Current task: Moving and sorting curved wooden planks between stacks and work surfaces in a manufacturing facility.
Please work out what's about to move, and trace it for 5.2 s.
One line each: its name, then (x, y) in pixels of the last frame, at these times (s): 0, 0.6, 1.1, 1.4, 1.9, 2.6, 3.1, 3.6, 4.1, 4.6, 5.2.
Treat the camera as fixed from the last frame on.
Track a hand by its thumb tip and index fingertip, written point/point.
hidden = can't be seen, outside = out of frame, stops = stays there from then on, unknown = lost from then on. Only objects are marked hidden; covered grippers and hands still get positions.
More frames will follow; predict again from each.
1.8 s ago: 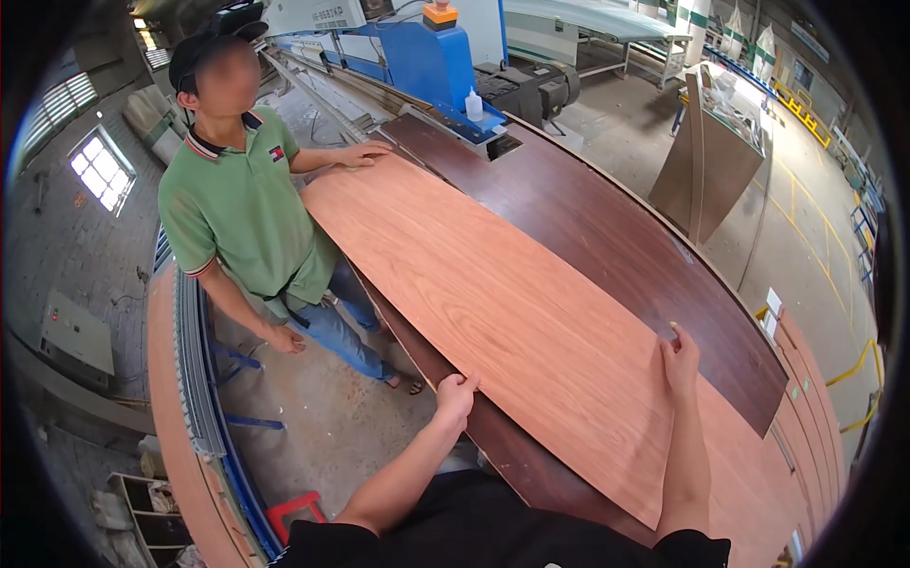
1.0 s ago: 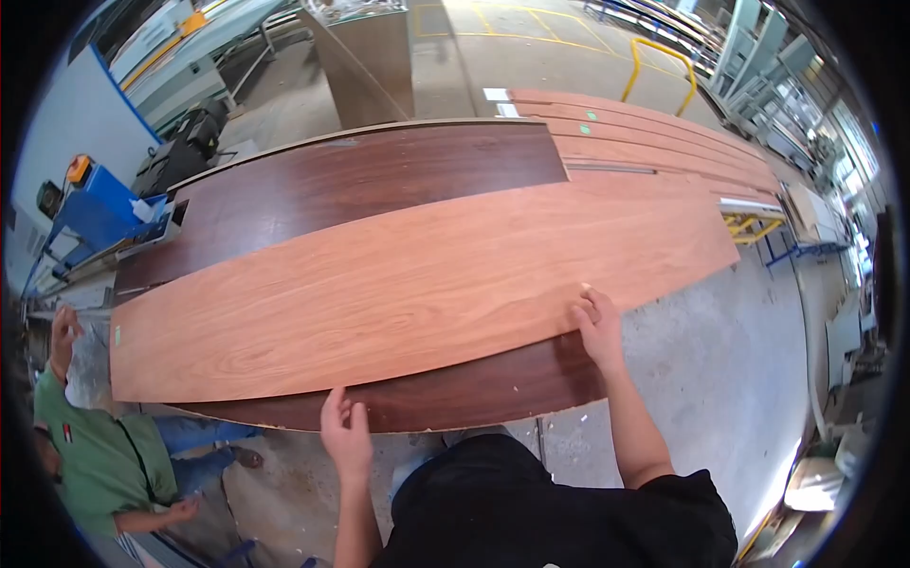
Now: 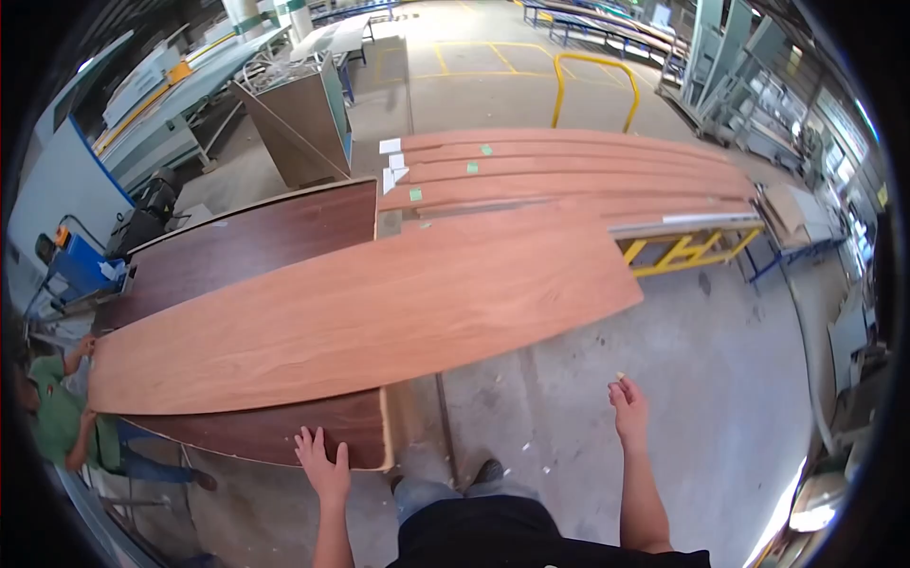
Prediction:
wide reddish wood panel: (384, 315) (388, 308) (396, 326) (387, 342) (324, 369) (233, 403) (233, 403) (233, 403) hidden hidden hidden
left hand: (336, 446)/(312, 428) (337, 447)/(313, 432) (542, 369)/(525, 371) (593, 323)/(589, 316) (554, 356)/(549, 351) (583, 386)/(587, 388) (603, 374)/(603, 380) (518, 360)/(515, 367) (464, 289)/(463, 291) (609, 258)/(606, 262) (653, 251)/(649, 256)
right hand: (612, 385)/(616, 374) (591, 212)/(597, 199) (553, 197)/(545, 197) (554, 208)/(544, 209) (522, 223)/(515, 223) (477, 244)/(475, 245) (479, 199)/(474, 181) (503, 186)/(496, 182) (662, 310)/(664, 308) (678, 362)/(677, 368) (738, 283)/(737, 288)

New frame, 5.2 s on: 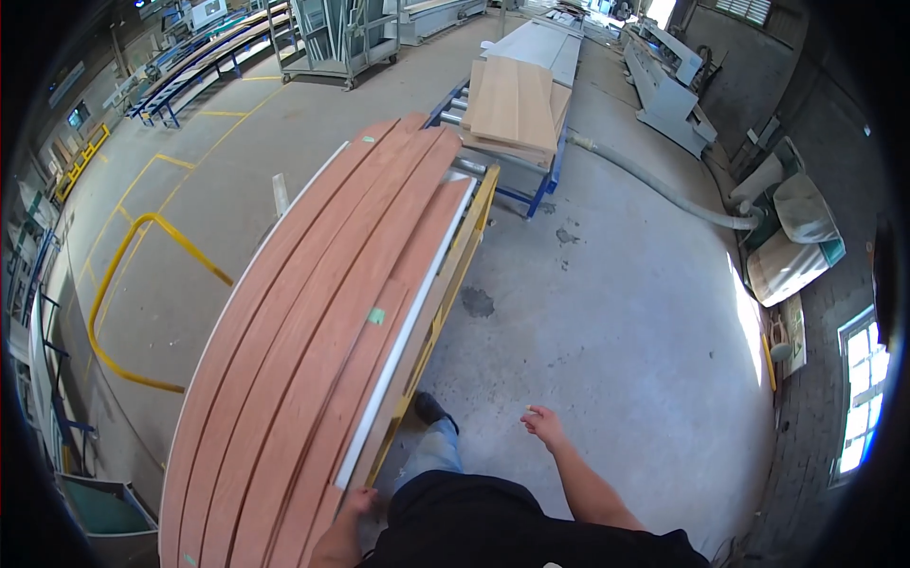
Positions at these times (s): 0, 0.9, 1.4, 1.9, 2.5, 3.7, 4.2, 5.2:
left hand: (377, 488)/(379, 495) (405, 389)/(408, 397) (441, 351)/(444, 360) (496, 337)/(499, 348) (541, 398)/(542, 399) (592, 551)/(588, 545) outside unknown
right hand: (524, 416)/(526, 407) (448, 163)/(450, 151) (432, 135)/(431, 134) (428, 150)/(422, 144) (411, 298)/(397, 301) outside outside unknown

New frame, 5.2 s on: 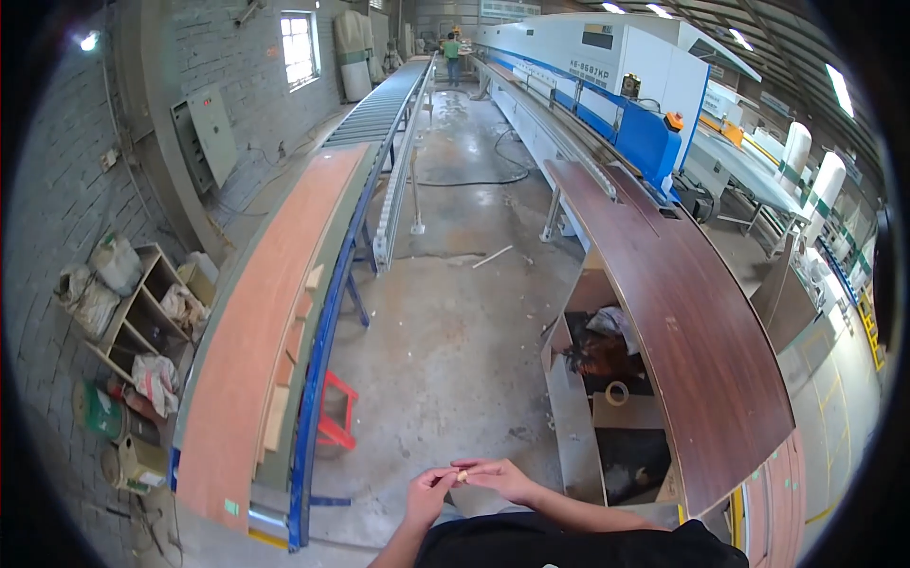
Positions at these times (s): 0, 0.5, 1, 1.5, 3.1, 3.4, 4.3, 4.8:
left hand: (453, 477)/(456, 470) (491, 346)/(494, 340) (529, 248)/(533, 243) (592, 222)/(597, 218) (686, 424)/(707, 415) unknown
right hand: (470, 481)/(459, 477) (503, 350)/(490, 338) (577, 245)/(584, 242) (636, 303)/(654, 311) (551, 559)/(546, 563) outside outside outside

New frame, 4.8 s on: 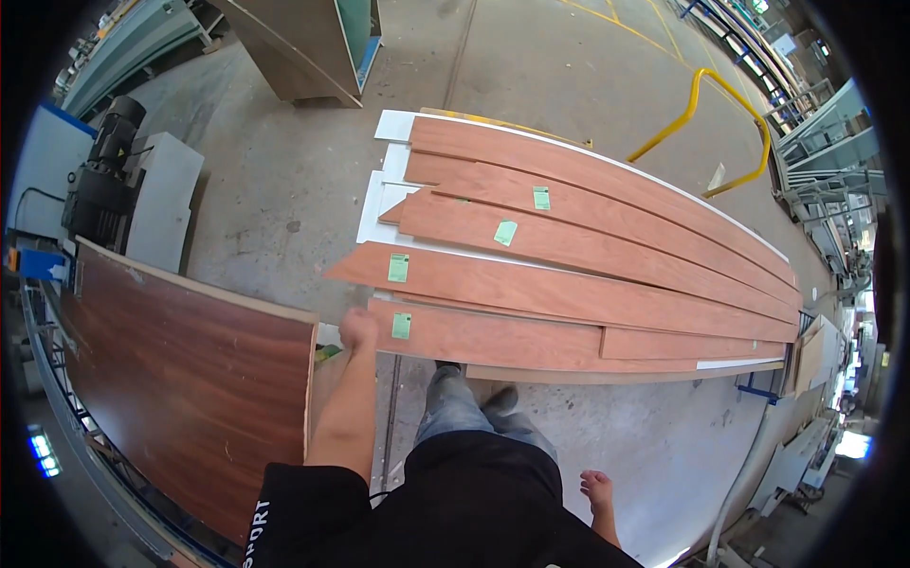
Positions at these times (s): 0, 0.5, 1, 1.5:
left hand: (370, 308)/(351, 306) (381, 258)/(353, 252) (375, 262)/(342, 254) (364, 245)/(341, 260)
right hand: (584, 473)/(581, 474) (597, 451)/(594, 453) (579, 456)/(576, 458) (557, 478)/(553, 480)

